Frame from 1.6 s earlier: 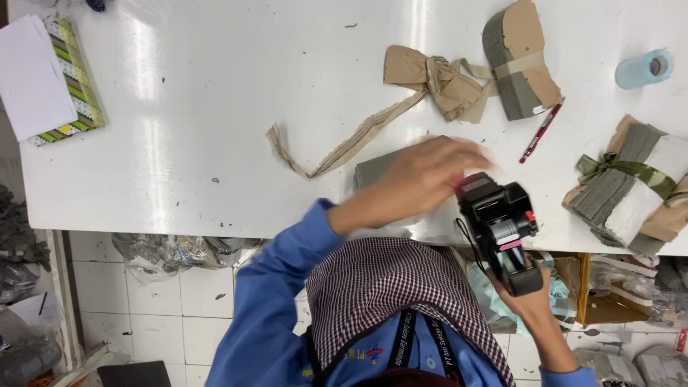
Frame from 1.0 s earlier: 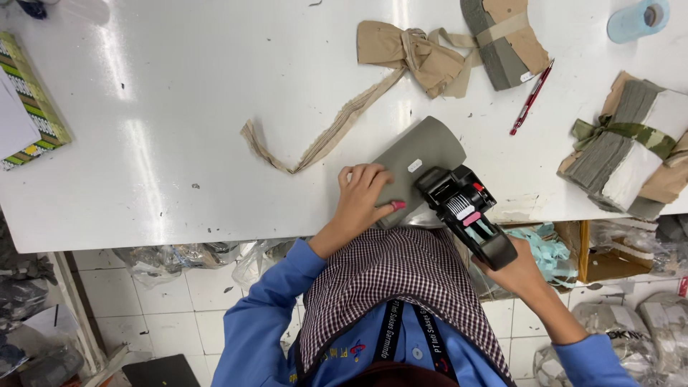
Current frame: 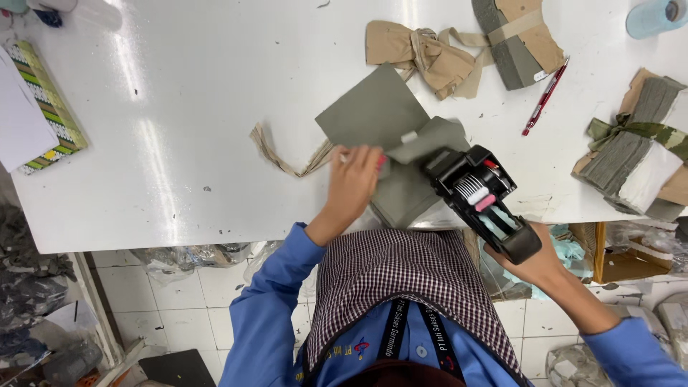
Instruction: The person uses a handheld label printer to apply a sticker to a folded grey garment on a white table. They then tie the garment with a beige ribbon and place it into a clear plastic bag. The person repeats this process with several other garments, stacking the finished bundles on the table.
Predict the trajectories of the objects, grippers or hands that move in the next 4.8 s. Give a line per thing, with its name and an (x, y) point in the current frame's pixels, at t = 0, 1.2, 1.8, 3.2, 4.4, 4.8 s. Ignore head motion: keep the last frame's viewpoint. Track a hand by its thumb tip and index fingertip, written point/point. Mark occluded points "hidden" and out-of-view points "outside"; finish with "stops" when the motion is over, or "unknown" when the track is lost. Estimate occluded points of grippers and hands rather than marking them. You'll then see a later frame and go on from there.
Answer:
black handheld label gun: (479, 198) (533, 162) (517, 168) (523, 164) stops
small white sticker: hidden hidden outside (320, 88) (316, 126) (399, 157)
small white sticker: hidden (423, 163) (423, 163) (423, 163) (462, 169) (413, 166)
left hand: (376, 170)/(379, 163) (261, 56)/(255, 32) outside (339, 132)/(316, 91) (345, 156)/(310, 128) (396, 207)/(397, 160)
right hand: (490, 249)/(508, 256) (518, 213)/(526, 202) (532, 214)/(554, 174) (490, 156)/(499, 147) (482, 190)/(477, 174) (419, 172)/(427, 169)

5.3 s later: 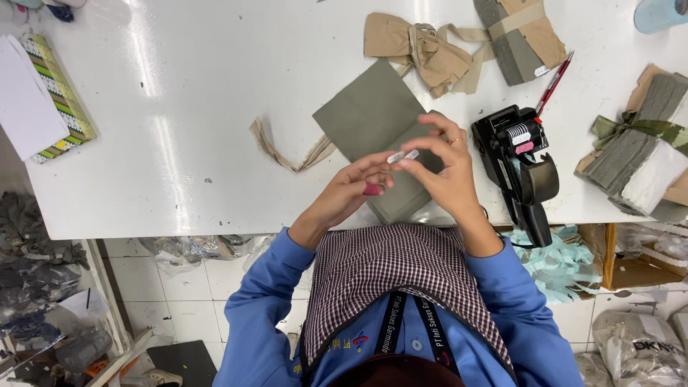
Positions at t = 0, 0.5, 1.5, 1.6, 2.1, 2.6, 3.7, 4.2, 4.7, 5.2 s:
black handheld label gun: (517, 159) (517, 159) (501, 212) (495, 218) (471, 206) (477, 199) (479, 192) (479, 191) (480, 192) (477, 196)
left hand: (376, 195)/(395, 157) (387, 186)/(387, 162) (392, 184)/(391, 184) (370, 158)/(369, 154) (391, 196)/(394, 186) (366, 163)/(371, 150) (386, 163)/(374, 151) (384, 161)/(370, 150) stops
right hand: (398, 164)/(404, 147) (416, 165)/(427, 159) (505, 258)/(524, 258) (502, 263)/(518, 261) (485, 247)/(500, 251) (484, 243)/(504, 244) (480, 231)/(500, 240) (474, 231)/(504, 245) (481, 231)/(503, 243) (478, 234)/(498, 242)

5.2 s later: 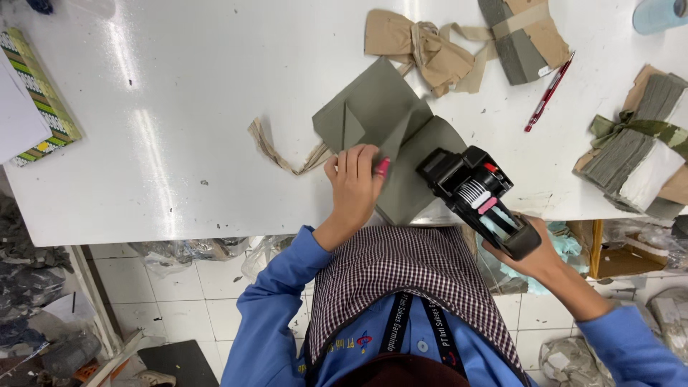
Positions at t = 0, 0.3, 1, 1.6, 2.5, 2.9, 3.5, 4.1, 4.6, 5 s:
black handheld label gun: (477, 197) (481, 205) (484, 199) (489, 208) (479, 199) (475, 201) (536, 189) outside stops
stack of grey fabric pieces: (396, 140) (395, 141) (395, 141) (397, 144) (395, 142) (395, 144) (412, 146) (439, 148) stops
grey and white fabric bundle with camouflage tie: (640, 138) (640, 138) (640, 138) (640, 138) (640, 138) (640, 138) (640, 138) (640, 138) (662, 170) (588, 171)
left hand: (386, 163)/(376, 156) (395, 183)/(399, 192) (386, 165)/(374, 151) (405, 193)/(405, 187) (405, 188)/(401, 187) (400, 186)/(392, 168) (400, 180)/(402, 164) (435, 163)/(444, 151) (621, 192)/(641, 177) (686, 216)/outside
right hand: (480, 235)/(500, 243) (495, 254)/(513, 248) (483, 237)/(506, 247) (491, 244)/(505, 240) (482, 239)/(502, 246) (471, 234)/(490, 238) (502, 239)/(512, 232) (619, 164)/outside (672, 192)/(677, 177) (654, 176)/(650, 163)

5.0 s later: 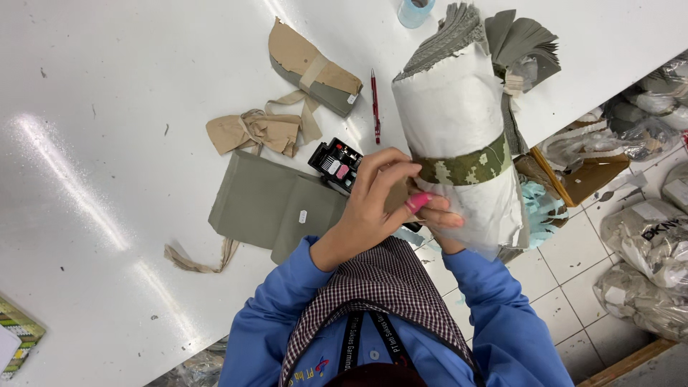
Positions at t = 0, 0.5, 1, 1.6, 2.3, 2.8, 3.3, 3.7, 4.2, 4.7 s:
black handheld label gun: (346, 175) (346, 175) (346, 175) (346, 175) (346, 175) (298, 236) (332, 268) (307, 262) (295, 269) (296, 269)
stack of grey fabric pieces: (279, 206) (279, 206) (279, 206) (279, 206) (280, 225) (264, 231) (275, 215) (273, 213) (264, 219) (264, 221)
grey and white fabric bundle with camouflage tie: (460, 145) (437, 142) (482, 87) (430, 100) stops
brown paper scrap: (396, 197) (380, 239) (400, 181) (440, 222) (522, 263) hidden hidden hidden hidden hidden
left hand: (425, 198)/(421, 166) (418, 189)/(407, 175) (297, 191)/(296, 183) (266, 231)/(269, 227) (305, 271)/(295, 264) (216, 265)/(201, 261) (303, 263)/(293, 248) (301, 260)/(294, 248) (266, 249)/(258, 238) (261, 246)/(256, 243)
right hand: (497, 129)/(496, 116) (489, 125)/(484, 117) (470, 118)/(461, 117) (450, 191)/(452, 184) (552, 246)/(577, 242) (357, 233)/(375, 204) (402, 270)/(419, 269) (390, 267)/(400, 258) (381, 265)/(400, 267) (383, 264)/(396, 260)

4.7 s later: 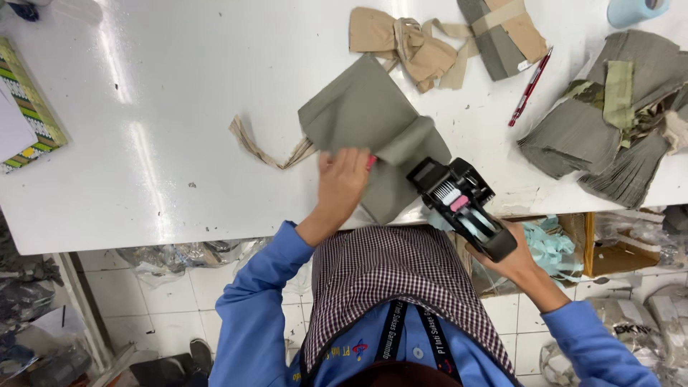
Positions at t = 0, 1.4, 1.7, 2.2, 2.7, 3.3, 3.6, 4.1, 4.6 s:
black handheld label gun: (460, 204) (487, 183) (503, 147) (503, 146) (501, 148) (452, 203) (455, 200) (454, 192) (452, 194)
left hand: (368, 164)/(365, 158) (386, 198)/(384, 185) (385, 198)/(384, 184) (387, 199)/(385, 184) (358, 165)/(357, 154) (386, 195)/(384, 189) (398, 195)/(391, 187) (394, 186)/(387, 187) (389, 182)/(384, 181)
right hand: (469, 242)/(482, 245) (482, 233)/(496, 231) (490, 189)/(515, 171) (517, 173)/(526, 157) (495, 197)/(511, 216) (462, 241)/(474, 241) (465, 240)/(477, 243) (457, 226)/(483, 243) (461, 236)/(481, 246)

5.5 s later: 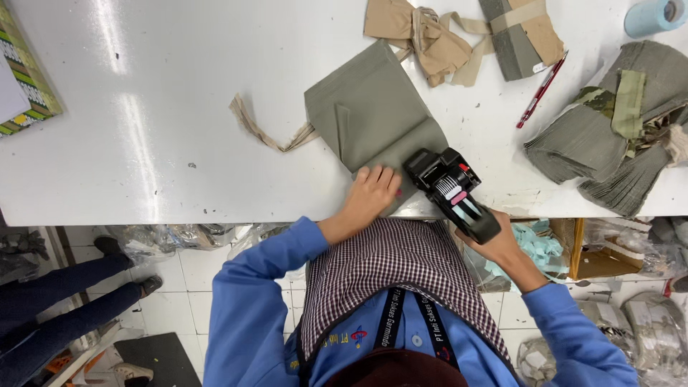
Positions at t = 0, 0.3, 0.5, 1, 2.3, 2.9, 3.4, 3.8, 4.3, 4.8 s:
black handheld label gun: (450, 191) (453, 196) (449, 193) (484, 184) (507, 146) (437, 197) (440, 196) (448, 201) (444, 200) (441, 199)
left hand: (396, 180)/(392, 186) (391, 176)/(384, 175) (400, 183)/(391, 187) (396, 193)/(387, 179) (387, 198)/(393, 186) (379, 198)/(383, 183) (374, 172)/(372, 172) (382, 175)/(381, 173) (380, 174)/(379, 173) (378, 173)/(374, 174)
right hand: (456, 227)/(469, 232) (461, 241)/(480, 242) (458, 234)/(474, 237) (481, 226)/(497, 240) (496, 191)/(508, 183) (443, 238)/(458, 238) (446, 239)/(463, 244) (455, 240)/(471, 252) (452, 246)/(464, 231) (452, 244)/(465, 233)

